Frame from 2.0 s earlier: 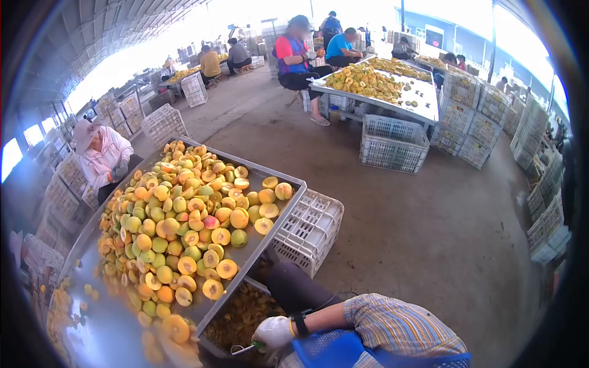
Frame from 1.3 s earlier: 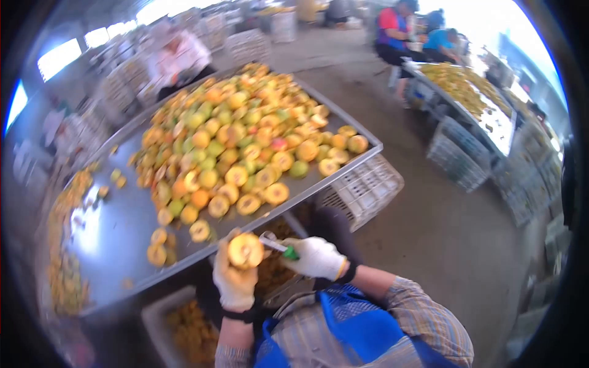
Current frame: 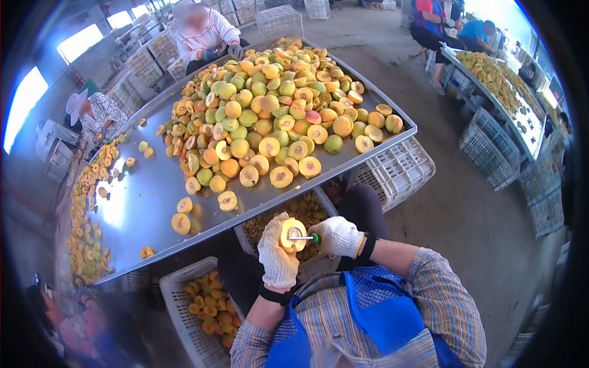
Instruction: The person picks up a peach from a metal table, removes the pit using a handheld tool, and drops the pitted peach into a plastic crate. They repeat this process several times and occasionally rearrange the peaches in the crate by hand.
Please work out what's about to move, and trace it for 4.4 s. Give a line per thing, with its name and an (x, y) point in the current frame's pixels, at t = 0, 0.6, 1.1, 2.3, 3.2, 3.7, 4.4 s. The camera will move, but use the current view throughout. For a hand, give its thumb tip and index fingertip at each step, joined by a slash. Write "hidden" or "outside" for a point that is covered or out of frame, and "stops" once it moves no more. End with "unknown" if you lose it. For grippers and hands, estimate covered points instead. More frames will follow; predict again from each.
green-handled pitting tool: (309, 238) (304, 235) (295, 244) (291, 244) (291, 238) (301, 243) (281, 229)
yellow peach half: (292, 236) (287, 233) (289, 241) (284, 237) (243, 224) hidden hidden
left hand: (270, 224)/(281, 216) (275, 226)/(281, 218) (294, 231)/(288, 225) (252, 217)/(278, 215) (213, 216)/(236, 209) (186, 277)/(175, 276) (223, 202)/(231, 193)
right hand: (317, 242)/(313, 241) (315, 241)/(312, 240) (308, 253)/(308, 250) (302, 257)/(305, 254) (294, 250)/(295, 246) (312, 246)/(319, 242) (280, 240)/(276, 224)

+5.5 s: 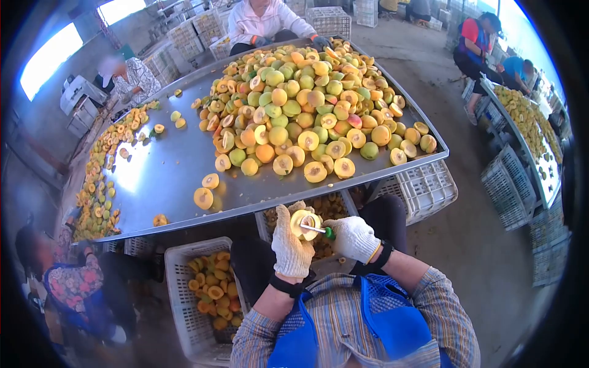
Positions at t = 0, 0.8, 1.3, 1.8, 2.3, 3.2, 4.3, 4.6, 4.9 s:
green-handled pitting tool: (322, 231) (321, 243) (316, 243) (312, 261) (318, 239) (312, 228) (327, 238) (324, 239) (321, 245)
yellow peach half: (305, 224) (308, 229) (307, 228) (296, 242) hidden hidden hidden hidden hidden
yellow peach half: (315, 172) (315, 172) (315, 172) (315, 172) (315, 172) (278, 191) (315, 227) (317, 224) (316, 229)
left hand: (279, 209)/(302, 207) (288, 203)/(309, 210) (285, 194)/(312, 217) (289, 209)/(304, 248) (234, 215)/(223, 212) (261, 174)/(276, 178) (299, 210)/(312, 208) (306, 206)/(316, 208) (312, 212)/(320, 215)
right hand: (330, 238)/(326, 231) (322, 254)/(318, 250) (321, 253)/(317, 249) (304, 278)/(292, 263) (328, 245)/(331, 243) (317, 239)/(312, 227) (333, 246)/(331, 239) (330, 248)/(328, 242) (328, 256)/(330, 253)

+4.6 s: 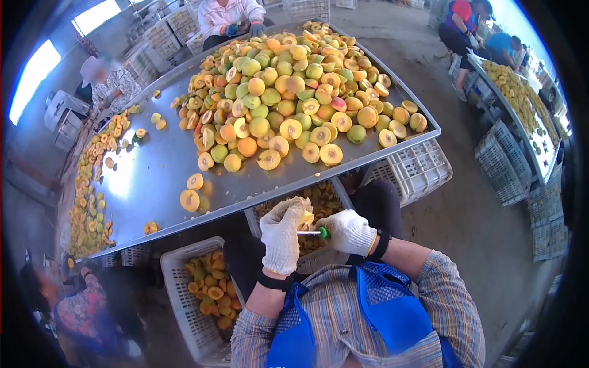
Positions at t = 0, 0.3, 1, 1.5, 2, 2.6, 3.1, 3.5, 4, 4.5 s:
green-handled pitting tool: (316, 233) (313, 239) (306, 227) (306, 240) (307, 236) (295, 232) (286, 252) (301, 249) (306, 263) (305, 237)
yellow peach half: (305, 219) (303, 226) (234, 232) hidden hidden hidden hidden hidden hidden hidden
yellow peach half: (311, 153) (311, 153) (311, 153) (311, 153) (304, 163) (251, 241) (249, 246) (270, 243) (286, 253) (194, 312)
left hand: (292, 202)/(302, 202) (297, 209)/(307, 210) (210, 219)/(227, 217) (289, 170)/(282, 150) (307, 160)/(294, 161) (230, 234)/(243, 222) (226, 239)/(247, 227) (245, 235)/(269, 225) (257, 229)/(285, 239) (177, 305)/(190, 302)
right hand: (322, 242)/(320, 235) (321, 250)/(322, 246) (320, 231)/(321, 230) (321, 242)/(320, 241) (314, 236)/(320, 234) (289, 249)/(288, 237) (292, 259)/(286, 248) (303, 256)/(301, 242) (297, 276)/(297, 265) (302, 259)/(302, 254)

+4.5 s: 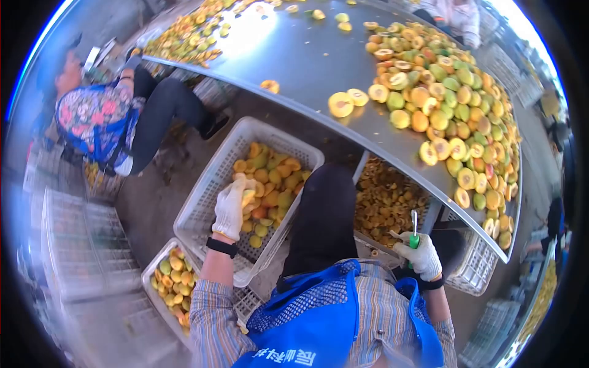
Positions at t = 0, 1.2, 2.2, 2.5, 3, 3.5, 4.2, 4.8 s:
green-handled pitting tool: (414, 234) (384, 229) (383, 230) (382, 231) (381, 232) (380, 232) (386, 229) (440, 255)
left hand: (240, 176)/(251, 184) (235, 228)/(236, 226) (252, 242)/(246, 241) (256, 194)/(257, 197) (279, 237)/(274, 236) (297, 195)/(296, 195) (278, 154)/(281, 151) (469, 205)/(455, 188)
right hand: (396, 247)/(394, 242) (370, 236)/(383, 238) (366, 234)/(380, 236) (369, 233)/(380, 237) (368, 234)/(381, 236) (366, 235)/(377, 240) (384, 239)/(386, 239) (437, 270)/(439, 255)

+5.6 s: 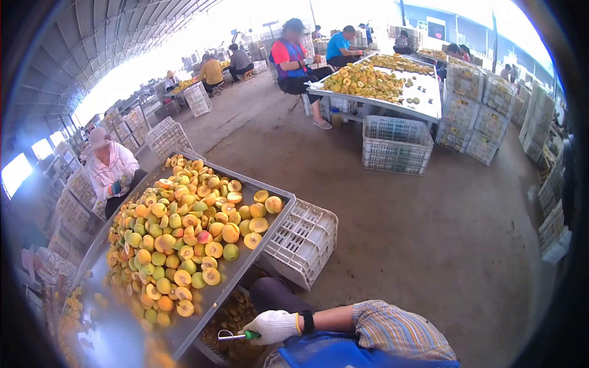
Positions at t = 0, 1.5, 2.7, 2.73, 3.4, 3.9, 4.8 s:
green-handled pitting tool: (242, 336) (238, 337) (235, 342) (234, 342) (227, 331) (233, 338) (235, 346)
yellow peach half: (158, 354) (213, 339) (216, 345) (215, 345) (199, 342) (205, 342) (204, 343)
left hand: (155, 359)/(155, 349) (190, 338)/(207, 328) (192, 338)/(207, 331) (190, 338)/(206, 331) (179, 340)/(193, 329) (185, 339)/(200, 329) (195, 334)/(202, 331)
right hand: (254, 341)/(240, 332) (246, 338)/(236, 333) (250, 342)/(250, 340) (248, 342)/(247, 339) (233, 338)/(225, 329) (240, 343)/(234, 335) (241, 352)/(241, 350)

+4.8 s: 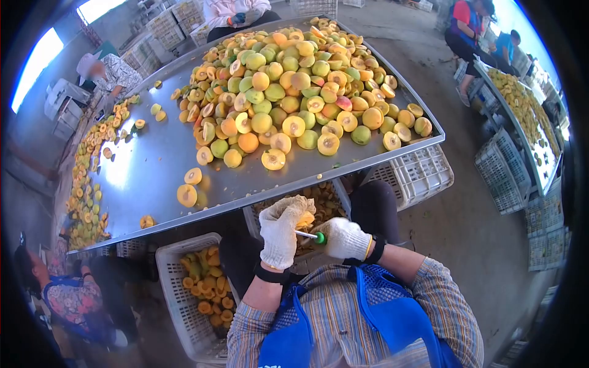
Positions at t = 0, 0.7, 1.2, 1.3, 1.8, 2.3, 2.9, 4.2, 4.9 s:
green-handled pitting tool: (313, 236) (308, 234) (314, 221) (317, 209) (302, 222) (312, 231) (310, 230) (307, 242) (312, 230)
yellow peach half: (273, 159) (273, 159) (279, 157) (263, 156) (279, 209) (296, 217) (304, 212) (281, 211) hidden
left hand: (296, 202)/(305, 201) (220, 198)/(206, 189) (280, 160)/(270, 149) (268, 156)/(258, 150) (241, 196)/(276, 185) (263, 199)/(294, 198) (293, 193)/(304, 194) (246, 187)/(278, 191) (293, 175)/(275, 168)
right hand: (316, 247)/(315, 244) (314, 244)/(316, 239) (316, 233)/(315, 224) (316, 222)/(315, 212) (304, 234)/(301, 212) (319, 235)/(313, 225) (313, 234)/(310, 229) (306, 270)/(300, 267) (325, 232)/(329, 227)

